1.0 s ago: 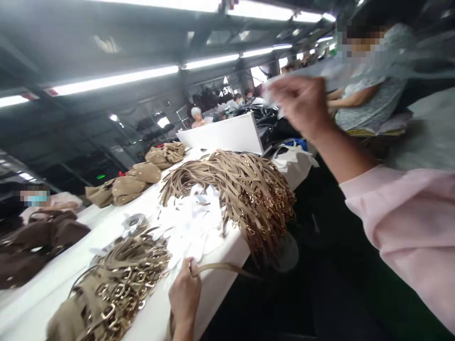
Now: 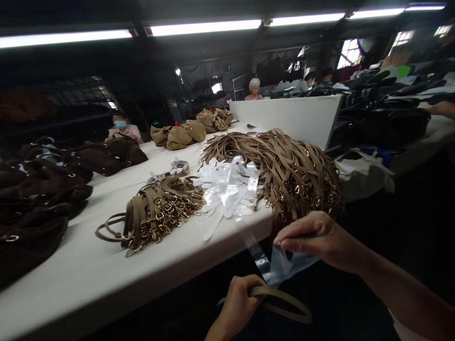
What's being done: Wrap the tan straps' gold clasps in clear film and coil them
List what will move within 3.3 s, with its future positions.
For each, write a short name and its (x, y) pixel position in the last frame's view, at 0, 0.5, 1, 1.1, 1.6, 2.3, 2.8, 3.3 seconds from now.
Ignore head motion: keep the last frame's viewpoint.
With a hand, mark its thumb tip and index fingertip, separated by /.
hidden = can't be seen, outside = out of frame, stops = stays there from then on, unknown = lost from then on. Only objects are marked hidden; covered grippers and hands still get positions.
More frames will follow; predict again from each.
clear film strip: (279, 265) (294, 228) (342, 232) (321, 240) (245, 288) (287, 294) (279, 287) (293, 287)
short tan strap with gold buckle: (281, 296) (245, 281) (266, 297) (266, 286) (236, 247) (272, 254) (267, 255) hidden
left hand: (263, 296)/(269, 299) (225, 274)/(228, 287) (253, 286)/(248, 292) (250, 281)/(246, 284) (237, 266)/(233, 278) (280, 277)/(272, 284) (268, 272)/(265, 282) (209, 256)/(207, 263)
right hand: (280, 248)/(274, 247) (353, 168)/(347, 174) unknown

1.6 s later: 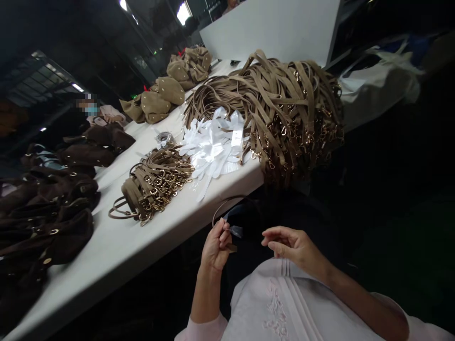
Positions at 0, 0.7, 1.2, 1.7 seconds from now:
clear film strip: (235, 230) (270, 228) (265, 224) (282, 220)
short tan strap with gold buckle: (224, 202) (257, 200) (255, 201) hidden
left hand: (226, 216)/(225, 225) (264, 217)/(259, 223) (254, 215)/(254, 222) (209, 212)/(208, 217)
right hand: (270, 248)/(264, 240) (283, 241)/(272, 229) (278, 226)/(277, 231) (289, 223)/(289, 226)

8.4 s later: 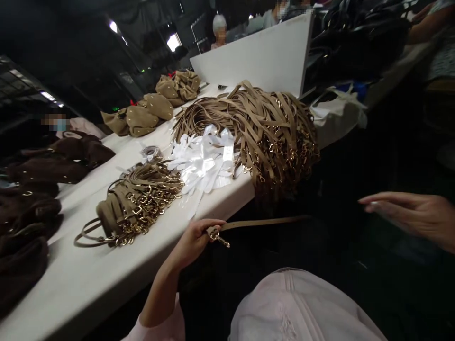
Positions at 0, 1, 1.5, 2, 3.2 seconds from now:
clear film strip: hidden (291, 247) (307, 231) (317, 234) (292, 239)
short tan strap with gold buckle: (249, 224) (241, 238) (276, 240) (272, 248) (273, 249)
long tan strap: hidden (288, 216) (332, 224) (332, 222) (311, 219)
left hand: (220, 225)/(227, 223) (250, 235)/(258, 237) (265, 262)/(265, 253) (250, 275)/(245, 258) (264, 254)/(267, 255)

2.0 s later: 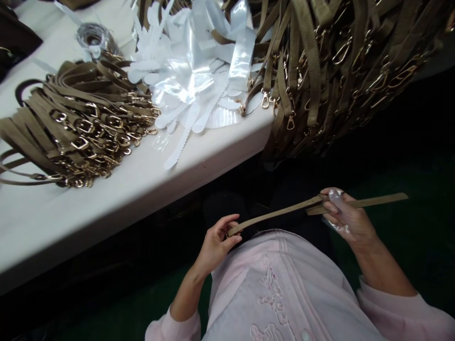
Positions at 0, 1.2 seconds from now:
clear film strip: (337, 210) (305, 212)
long tan strap: (370, 202) (341, 193)
left hand: (242, 238)/(238, 218) (260, 216)/(262, 216)
right hand: (329, 192)/(323, 195) (300, 201)/(287, 210)

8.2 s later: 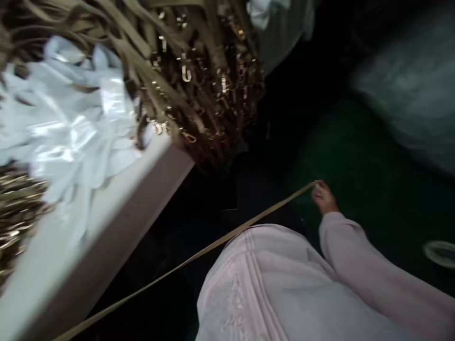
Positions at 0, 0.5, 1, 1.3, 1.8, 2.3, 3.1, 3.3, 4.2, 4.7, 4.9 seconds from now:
clear film strip: (317, 190) (320, 191) (282, 182) (211, 227) (216, 235) (213, 237) (214, 242) (216, 243) (204, 247) (192, 282) (201, 263)
short tan strap with gold buckle: hidden hidden (128, 272) (182, 245) (191, 250) (180, 244) (192, 240) (190, 243) (129, 261) outside (130, 317)
long tan strap: (213, 245) (235, 227) (232, 238) (202, 263) (207, 257) (204, 286) (209, 289) (209, 291) (182, 318) outside (183, 328)
right hand: (316, 178)/(313, 179) (322, 179)/(317, 179) (266, 176)/(263, 175) (197, 222)/(191, 217) (201, 226)/(200, 230) (197, 227)/(198, 227) (197, 237)/(203, 237) (201, 238)/(207, 238) (192, 238)/(198, 237) (170, 277)/(172, 276) (177, 257)/(179, 266)

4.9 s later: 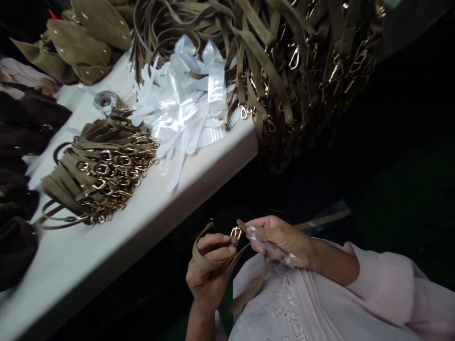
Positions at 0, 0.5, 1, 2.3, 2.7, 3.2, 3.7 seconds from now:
clear film strip: (267, 244) (271, 233) (287, 219) (270, 237) (270, 247) (269, 243) (269, 255)
short tan strap with gold buckle: (203, 260) (252, 252) (226, 229) (242, 232) (235, 233) (241, 235) (221, 228)
long tan strap: (249, 292) (254, 286) (257, 280) (258, 284) (255, 286) (252, 284) (247, 288)
left hand: (232, 251)/(233, 251) (243, 264)/(232, 268) (176, 257)/(179, 261) (247, 239)/(247, 218) (237, 235)/(243, 223) (246, 237)/(251, 227) (217, 227)/(221, 217)
right hand: (248, 229)/(242, 239) (253, 223)/(255, 228) (269, 204)/(271, 208) (260, 227)/(262, 228) (256, 238)/(260, 240) (252, 229)/(254, 225) (252, 245)/(248, 247)

